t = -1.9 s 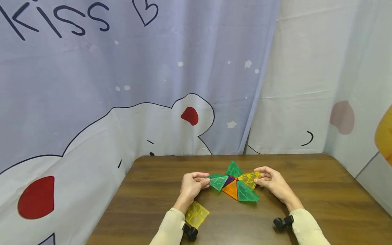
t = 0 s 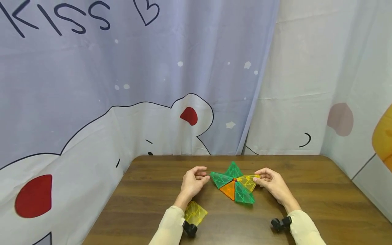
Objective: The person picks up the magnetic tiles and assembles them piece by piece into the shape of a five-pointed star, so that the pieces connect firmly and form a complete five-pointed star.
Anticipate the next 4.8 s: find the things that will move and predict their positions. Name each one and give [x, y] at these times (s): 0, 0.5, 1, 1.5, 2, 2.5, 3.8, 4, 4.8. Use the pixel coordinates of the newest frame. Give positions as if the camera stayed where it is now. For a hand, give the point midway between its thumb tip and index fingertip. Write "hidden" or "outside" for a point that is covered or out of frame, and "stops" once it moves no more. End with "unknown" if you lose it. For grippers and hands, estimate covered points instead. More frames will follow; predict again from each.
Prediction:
yellow magnetic tile pair: [195, 214] [195, 214] [194, 215] [194, 206] [193, 199] [197, 196] stops
left hand: [206, 172] [198, 181] [196, 199] [195, 195] [191, 195] [194, 191] stops
right hand: [251, 176] [253, 177] [253, 176] [253, 176] [253, 176] [253, 177] [208, 175] [201, 184] [202, 194]

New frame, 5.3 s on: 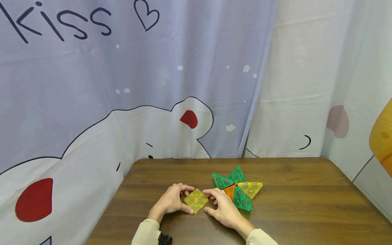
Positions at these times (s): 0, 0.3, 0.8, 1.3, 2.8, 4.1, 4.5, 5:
yellow magnetic tile pair: [196, 201] [197, 200] [198, 199] [199, 194] [200, 192] [213, 194] [215, 194] [222, 194]
left hand: [193, 199] [194, 199] [194, 194] [191, 190] [190, 186] [203, 188] [205, 188] [212, 189]
right hand: [201, 199] [202, 197] [203, 195] [207, 191] [248, 164] [243, 177] stops

